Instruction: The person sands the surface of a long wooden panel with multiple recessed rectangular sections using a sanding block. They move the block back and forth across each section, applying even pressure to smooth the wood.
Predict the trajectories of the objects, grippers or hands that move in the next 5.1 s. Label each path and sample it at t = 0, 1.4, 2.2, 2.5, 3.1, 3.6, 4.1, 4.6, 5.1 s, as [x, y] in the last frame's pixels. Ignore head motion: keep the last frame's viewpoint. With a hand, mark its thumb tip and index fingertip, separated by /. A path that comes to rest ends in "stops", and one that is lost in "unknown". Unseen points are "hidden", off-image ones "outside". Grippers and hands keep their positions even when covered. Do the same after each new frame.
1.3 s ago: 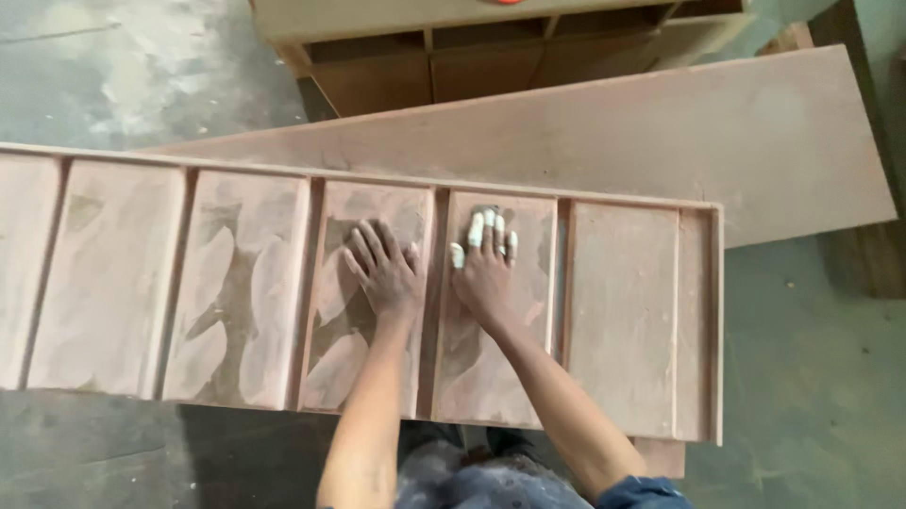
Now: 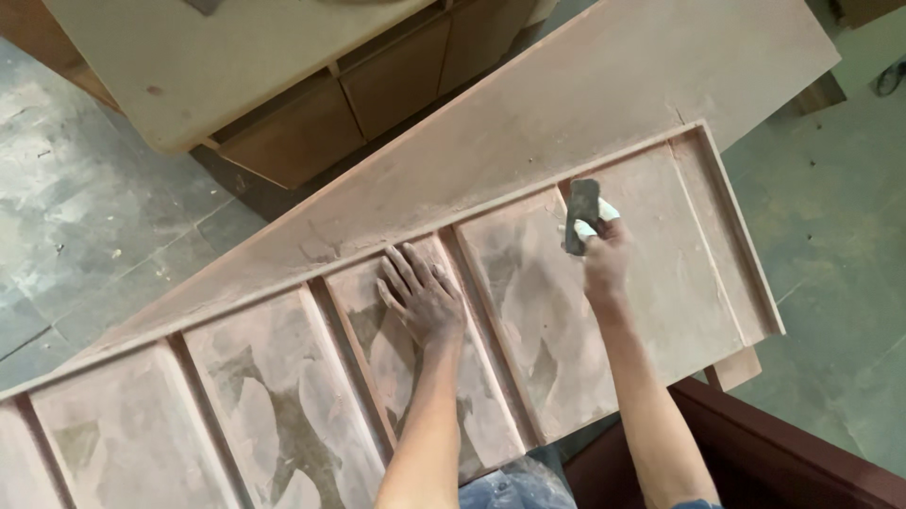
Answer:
small dark gray sandpaper pad: [582, 215] hidden hidden hidden [567, 189] [516, 218] hidden hidden hidden
right hand: [579, 224]/[585, 196] [495, 244]/[494, 234] [493, 237]/[483, 225] [481, 239]/[480, 216] [542, 208]/[553, 187] [512, 250]/[509, 220] [540, 232]/[538, 221] [535, 242]/[546, 229] [526, 243]/[524, 239]

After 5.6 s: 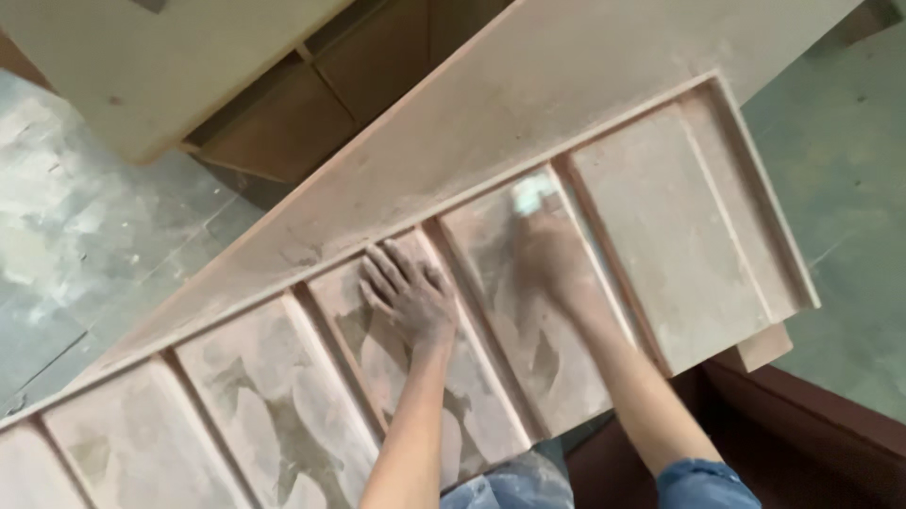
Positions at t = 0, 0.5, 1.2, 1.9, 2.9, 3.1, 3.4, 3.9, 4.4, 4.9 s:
small dark gray sandpaper pad: hidden [494, 208] [469, 243] [468, 259] [446, 207] [515, 189] [487, 200] [442, 219] [447, 218] hidden
left hand: [427, 259]/[382, 238] [428, 256]/[382, 233] [411, 253]/[371, 233] [405, 249]/[367, 225] [410, 254]/[376, 232] [410, 253]/[374, 231] [408, 252]/[375, 229] [400, 252]/[363, 229] [403, 252]/[367, 228] [406, 251]/[372, 228]
right hand: [518, 221]/[520, 215] [496, 242]/[491, 225] [471, 283]/[455, 244] [467, 288]/[449, 253] [460, 254]/[438, 214] [520, 222]/[505, 184] [504, 215]/[484, 204] [453, 268]/[437, 230] [452, 257]/[435, 219] [453, 233]/[456, 226]

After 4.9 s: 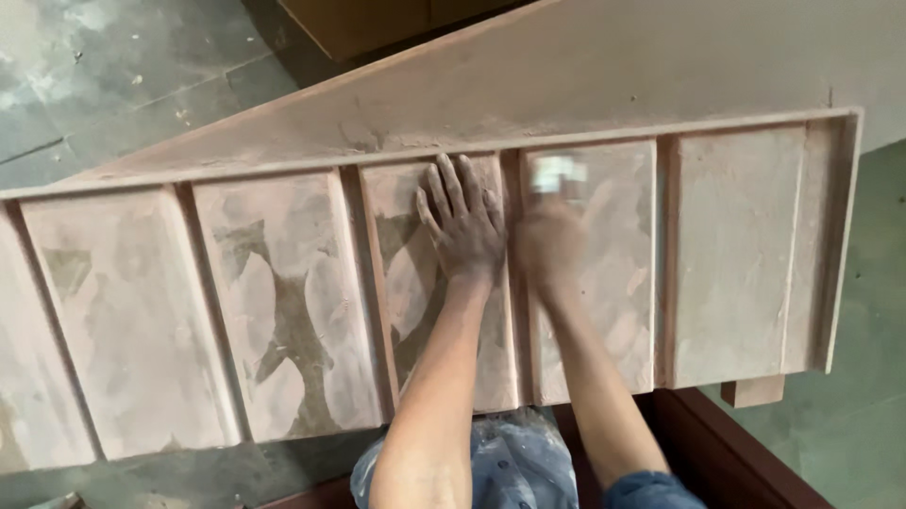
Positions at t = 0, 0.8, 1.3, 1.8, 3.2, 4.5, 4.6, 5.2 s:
small dark gray sandpaper pad: hidden hidden hidden [590, 152] [549, 153] [534, 158] [533, 159] [539, 269]
right hand: [548, 190]/[548, 183] [565, 193]/[566, 152] [547, 181]/[544, 168] [566, 188]/[564, 151] [537, 179]/[533, 153] [560, 192]/[556, 179] [533, 202]/[528, 153] [560, 295]/[594, 261]

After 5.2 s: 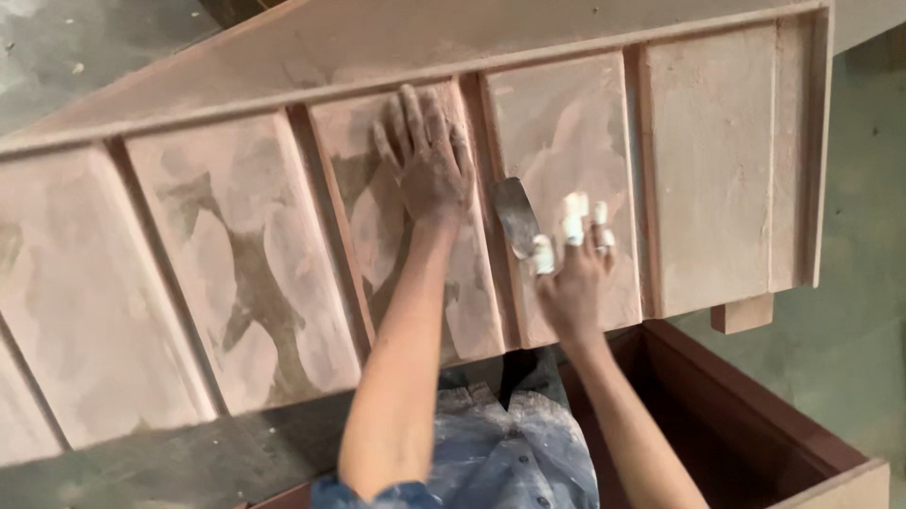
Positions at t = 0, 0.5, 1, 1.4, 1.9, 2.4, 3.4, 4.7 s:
small dark gray sandpaper pad: [517, 216] [491, 205] [512, 188] [503, 133] [514, 188] [524, 240] [556, 285] [571, 114]
left hand: [454, 135]/[427, 95] [546, 246]/[500, 213] [556, 236]/[524, 195] [551, 190]/[511, 149] [564, 242]/[522, 202] [582, 284]/[550, 245] [600, 299]/[562, 260] [625, 168]/[588, 119]
right hand: [540, 240]/[572, 202] [611, 181]/[625, 149] [608, 172]/[626, 143] [613, 175]/[631, 143] [611, 168]/[631, 136] [603, 160]/[625, 125] [611, 173]/[618, 134] [643, 161]/[648, 130]

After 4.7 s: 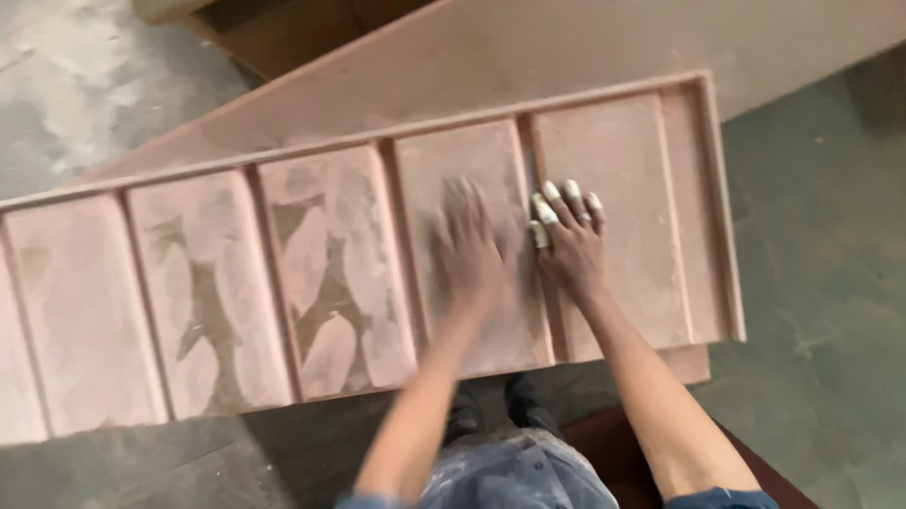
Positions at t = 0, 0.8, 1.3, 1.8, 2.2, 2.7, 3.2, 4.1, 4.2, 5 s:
small dark gray sandpaper pad: [462, 189] [473, 159] [480, 139] [487, 186] [492, 224] [499, 272] [497, 175] hidden hidden hidden
left hand: [509, 230]/[472, 192] [532, 220]/[512, 167] [520, 217]/[507, 165] [531, 286]/[530, 230] [522, 312]/[528, 256] [488, 342]/[514, 283] [501, 221]/[503, 172] [476, 289]/[497, 264] [479, 276]/[498, 246] [518, 244]/[525, 190]
right hand: [533, 226]/[535, 201] [563, 224]/[580, 194] [561, 218]/[578, 192] [564, 221]/[582, 198] [565, 220]/[584, 195] [575, 225]/[612, 191] [584, 263]/[608, 236] [574, 259]/[607, 235] [572, 259]/[605, 233] [604, 250]/[640, 227]

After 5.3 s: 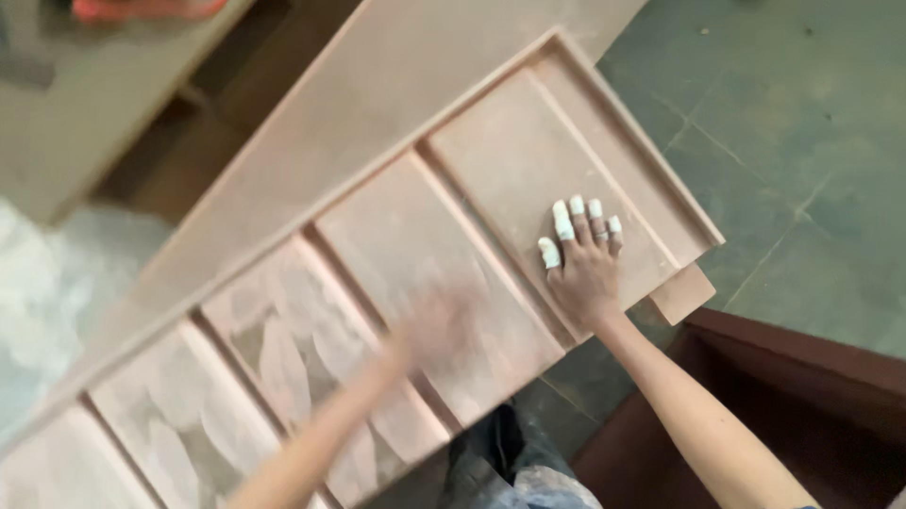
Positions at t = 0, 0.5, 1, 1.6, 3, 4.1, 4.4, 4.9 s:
small dark gray sandpaper pad: hidden [401, 215] [382, 257] [360, 307] [312, 249] hidden hidden hidden
left hand: [460, 297]/[452, 256] [433, 251]/[407, 216] [424, 341]/[382, 321] [418, 329]/[371, 308] [367, 238]/[308, 242] [489, 252]/[449, 213] [454, 254]/[417, 208] [519, 300]/[499, 258]
right hand: [546, 242]/[562, 206] [530, 249]/[542, 213] [524, 238]/[538, 203] [524, 243]/[537, 206] [517, 232]/[529, 193] [526, 233]/[539, 194] [530, 235]/[543, 196] [539, 234]/[552, 197]

